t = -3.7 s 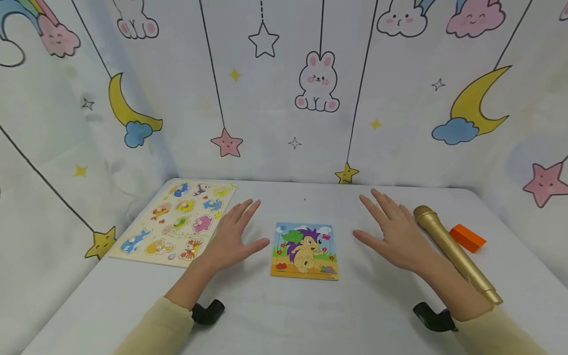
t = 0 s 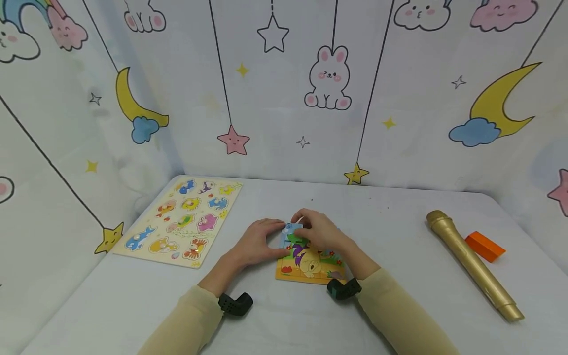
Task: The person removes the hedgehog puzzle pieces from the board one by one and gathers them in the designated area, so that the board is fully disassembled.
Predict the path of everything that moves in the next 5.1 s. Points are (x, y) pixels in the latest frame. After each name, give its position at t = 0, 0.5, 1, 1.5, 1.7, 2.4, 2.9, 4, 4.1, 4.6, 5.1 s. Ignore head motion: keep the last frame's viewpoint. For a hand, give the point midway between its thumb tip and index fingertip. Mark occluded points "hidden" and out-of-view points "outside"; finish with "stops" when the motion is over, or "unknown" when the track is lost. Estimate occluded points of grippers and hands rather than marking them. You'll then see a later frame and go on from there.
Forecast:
jigsaw piece with blue sky and green foliage: (295, 233) (302, 225) (335, 224) (356, 232) stops
right hand: (295, 228) (304, 221) (337, 219) (358, 226) (359, 227) (358, 229) (353, 217) (310, 233) stops

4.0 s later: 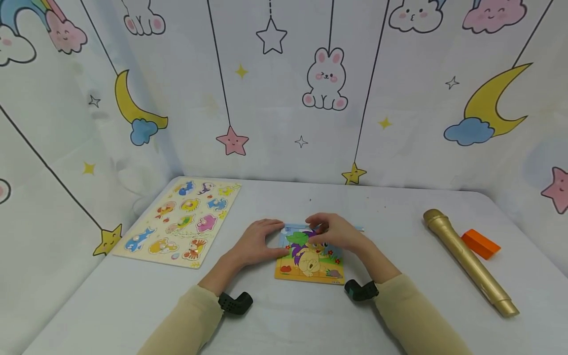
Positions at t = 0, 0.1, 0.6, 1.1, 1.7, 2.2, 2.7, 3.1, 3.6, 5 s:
jigsaw piece with purple spikes and green leaves: (309, 235) (309, 235) (309, 235) (311, 232) (312, 226) (346, 223) (376, 232) (379, 234) stops
right hand: (309, 232) (309, 234) (309, 238) (309, 235) (313, 224) (348, 221) (375, 228) (378, 232) (376, 235) (322, 237)

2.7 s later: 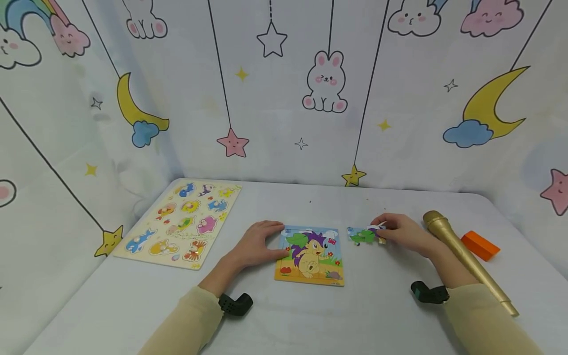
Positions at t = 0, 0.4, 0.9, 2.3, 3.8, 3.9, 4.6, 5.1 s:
jigsaw piece with sky and pink butterfly: (328, 241) (328, 241) (328, 241) (328, 241) (329, 235) (329, 235) (370, 222) (397, 233)
right hand: (375, 230) (378, 234) (376, 236) (322, 239) (324, 236) (325, 234) (367, 217) (395, 226)

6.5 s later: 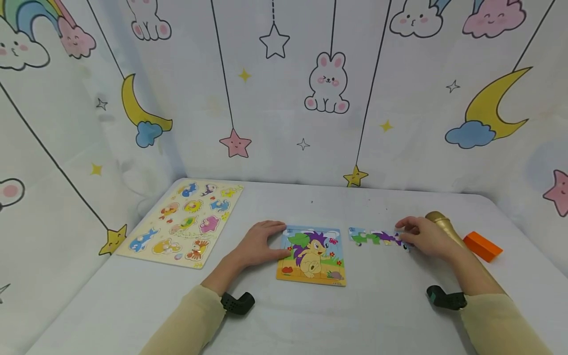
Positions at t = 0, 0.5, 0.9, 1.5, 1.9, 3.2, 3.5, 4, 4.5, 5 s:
jigsaw piece with red flowers and purple spikes: (294, 253) (294, 253) (294, 253) (294, 253) (293, 252) (292, 251) (293, 250) (294, 248) (305, 235) (333, 239)
right hand: (400, 234) (354, 220) (315, 230) (298, 248) (298, 252) (299, 243) (299, 243) (301, 239) (311, 228) (338, 230)

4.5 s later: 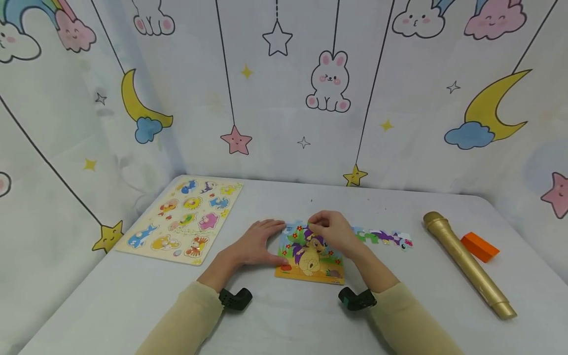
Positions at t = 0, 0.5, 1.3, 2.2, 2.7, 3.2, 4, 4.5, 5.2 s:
jigsaw piece with red flowers and purple spikes: (305, 233) (333, 237) (361, 255) stops
jigsaw piece with yellow hedgehog body: (310, 253) (310, 253) (310, 253) (310, 253) (310, 253) (310, 253) (310, 247) (310, 246) (342, 234)
right hand: (311, 227) (337, 229) (366, 248) (359, 240) (323, 236) (312, 247) (314, 250) (313, 241) (347, 229)

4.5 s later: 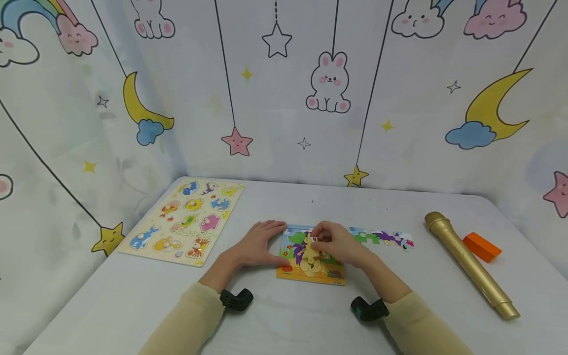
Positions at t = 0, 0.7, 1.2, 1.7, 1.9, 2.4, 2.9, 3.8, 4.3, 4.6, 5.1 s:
jigsaw piece with yellow hedgehog body: (311, 247) (343, 235) (376, 248) (387, 256) stops
right hand: (314, 242) (348, 229) (380, 242) (391, 250) (391, 252) (389, 255) (387, 258) (347, 242) (324, 256) (324, 257) (326, 249)

